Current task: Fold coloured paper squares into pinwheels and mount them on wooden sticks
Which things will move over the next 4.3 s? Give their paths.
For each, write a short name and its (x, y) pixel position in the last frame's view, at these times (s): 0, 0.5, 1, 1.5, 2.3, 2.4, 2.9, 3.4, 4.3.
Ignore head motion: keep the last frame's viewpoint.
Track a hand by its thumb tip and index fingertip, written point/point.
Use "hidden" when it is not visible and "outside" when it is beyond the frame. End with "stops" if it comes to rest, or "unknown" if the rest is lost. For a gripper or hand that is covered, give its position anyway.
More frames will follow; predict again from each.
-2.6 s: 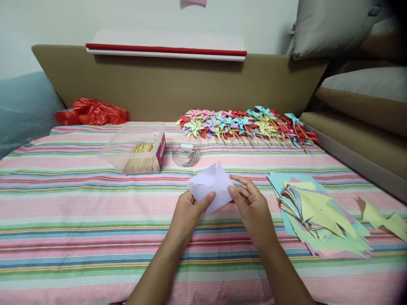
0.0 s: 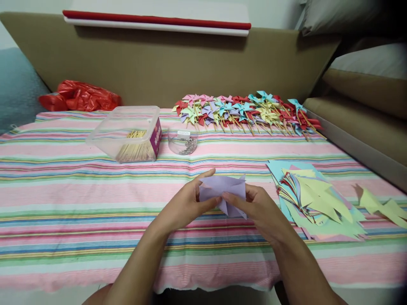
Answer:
lavender paper pinwheel: (224, 193) (235, 176) (234, 176) (230, 176) (224, 173) (221, 173) (207, 172) (216, 173) (219, 174)
left hand: (224, 198)/(220, 169) (230, 191)/(231, 188) (233, 193)/(228, 184) (232, 195)/(227, 181) (222, 178)/(218, 184) (219, 176)/(213, 184) (208, 172)/(204, 179) (217, 176)/(209, 186) (220, 177)/(213, 186)
right hand: (224, 192)/(220, 192) (235, 181)/(231, 178) (232, 179)/(229, 179) (231, 180)/(228, 178) (225, 177)/(222, 173) (224, 178)/(220, 174) (218, 194)/(214, 185) (226, 184)/(224, 184) (224, 182)/(226, 187)

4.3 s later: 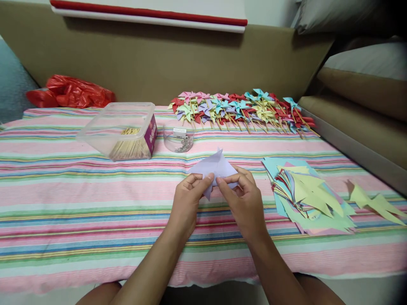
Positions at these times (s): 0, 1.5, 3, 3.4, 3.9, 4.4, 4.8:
lavender paper pinwheel: (214, 171) (222, 177) (208, 172) (207, 171) (212, 171) (215, 172) (219, 172)
left hand: (215, 173)/(208, 183) (220, 179)/(218, 187) (205, 169)/(204, 178) (204, 170)/(203, 180) (214, 173)/(210, 184) (216, 174)/(214, 183) (219, 176)/(215, 188)
right hand: (219, 179)/(221, 183) (222, 180)/(220, 175) (230, 177)/(233, 167) (213, 188)/(210, 186) (221, 180)/(220, 180) stops

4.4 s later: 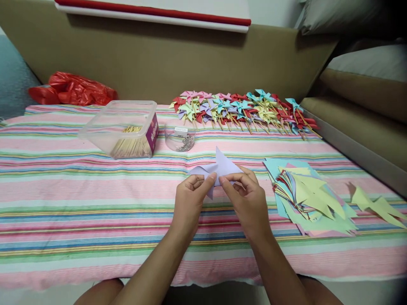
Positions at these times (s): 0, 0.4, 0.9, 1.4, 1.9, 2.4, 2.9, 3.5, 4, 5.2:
lavender paper pinwheel: (217, 171) (220, 171) (217, 172) (216, 174) (214, 173) (226, 190) (236, 171) (222, 174) (205, 171) (215, 173)
left hand: (218, 174)/(215, 182) (221, 176)/(217, 187) (218, 175)/(215, 184) (215, 174)/(211, 187) (213, 172)/(207, 188) (226, 190)/(224, 197) (224, 181)/(220, 166) (221, 174)/(222, 179) (203, 165)/(203, 173) (218, 173)/(216, 185)
right hand: (222, 178)/(222, 180) (222, 179)/(223, 179) (221, 179)/(222, 181) (217, 186)/(221, 187) (225, 181)/(237, 157) (225, 191)/(220, 185) (238, 172)/(236, 170) (224, 177)/(222, 175) (226, 182)/(234, 159) (223, 179)/(224, 181)

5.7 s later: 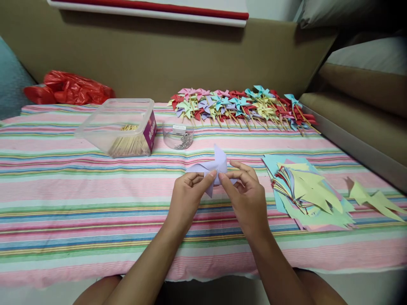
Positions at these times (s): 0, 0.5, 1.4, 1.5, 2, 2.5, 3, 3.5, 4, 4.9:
lavender paper pinwheel: (216, 169) (214, 169) (210, 172) (208, 171) (189, 167) (165, 166) (173, 165) (183, 159) (202, 154) (215, 164)
small metal pin: hidden hidden hidden hidden hidden hidden hidden hidden (227, 178) (218, 175)
left hand: (217, 171)/(215, 184) (217, 171)/(211, 184) (213, 171)/(201, 189) (211, 171)/(197, 190) (183, 161)/(190, 179) (153, 162)/(176, 170) (165, 160)/(183, 170) (178, 154)/(185, 160) (206, 153)/(202, 162) (216, 166)/(205, 183)
right hand: (222, 175)/(222, 178) (220, 176)/(220, 177) (215, 183)/(219, 182) (217, 183)/(219, 180) (203, 132)/(206, 136) (177, 142)/(181, 140) (175, 143)/(179, 140) (215, 165)/(220, 169) (233, 182)/(225, 179) (223, 174)/(220, 177)

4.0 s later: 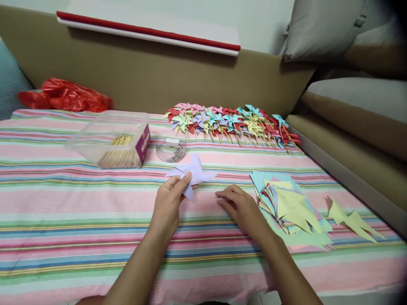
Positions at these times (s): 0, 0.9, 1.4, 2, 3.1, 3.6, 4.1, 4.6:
lavender paper pinwheel: (192, 174) (203, 184) (206, 187) (208, 186) (213, 189) stops
small metal pin: (217, 196) (206, 195) (207, 193) (208, 193) (215, 193) hidden hidden hidden
left hand: (195, 173)/(192, 181) (205, 186)/(193, 203) (207, 188)/(200, 201) (209, 189)/(199, 203) (214, 194)/(209, 204) (214, 195)/(209, 204) (214, 196)/(212, 200) (212, 195)/(213, 198)
right hand: (222, 200)/(215, 197) (211, 195)/(207, 197) (213, 193)/(209, 194) (214, 194)/(211, 194) (216, 195)/(216, 196) (218, 193)/(224, 191) (218, 194)/(220, 193) (217, 193)/(226, 201)

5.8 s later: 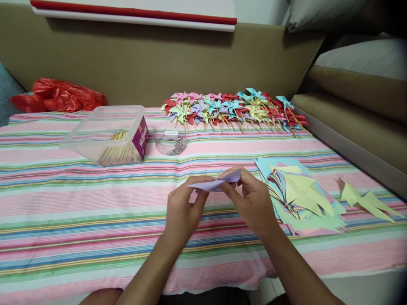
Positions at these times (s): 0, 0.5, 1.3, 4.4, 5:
lavender paper pinwheel: (216, 184) (213, 191) (198, 191) (234, 147) (217, 163)
left hand: (207, 187)/(216, 182) (203, 191)/(212, 185) (180, 192)/(190, 192) (77, 299)/(107, 270) (128, 138)/(125, 136)
right hand: (221, 180)/(220, 183) (223, 186)/(217, 187) (204, 189)/(203, 190) (238, 155)/(229, 154) (221, 164)/(217, 167)

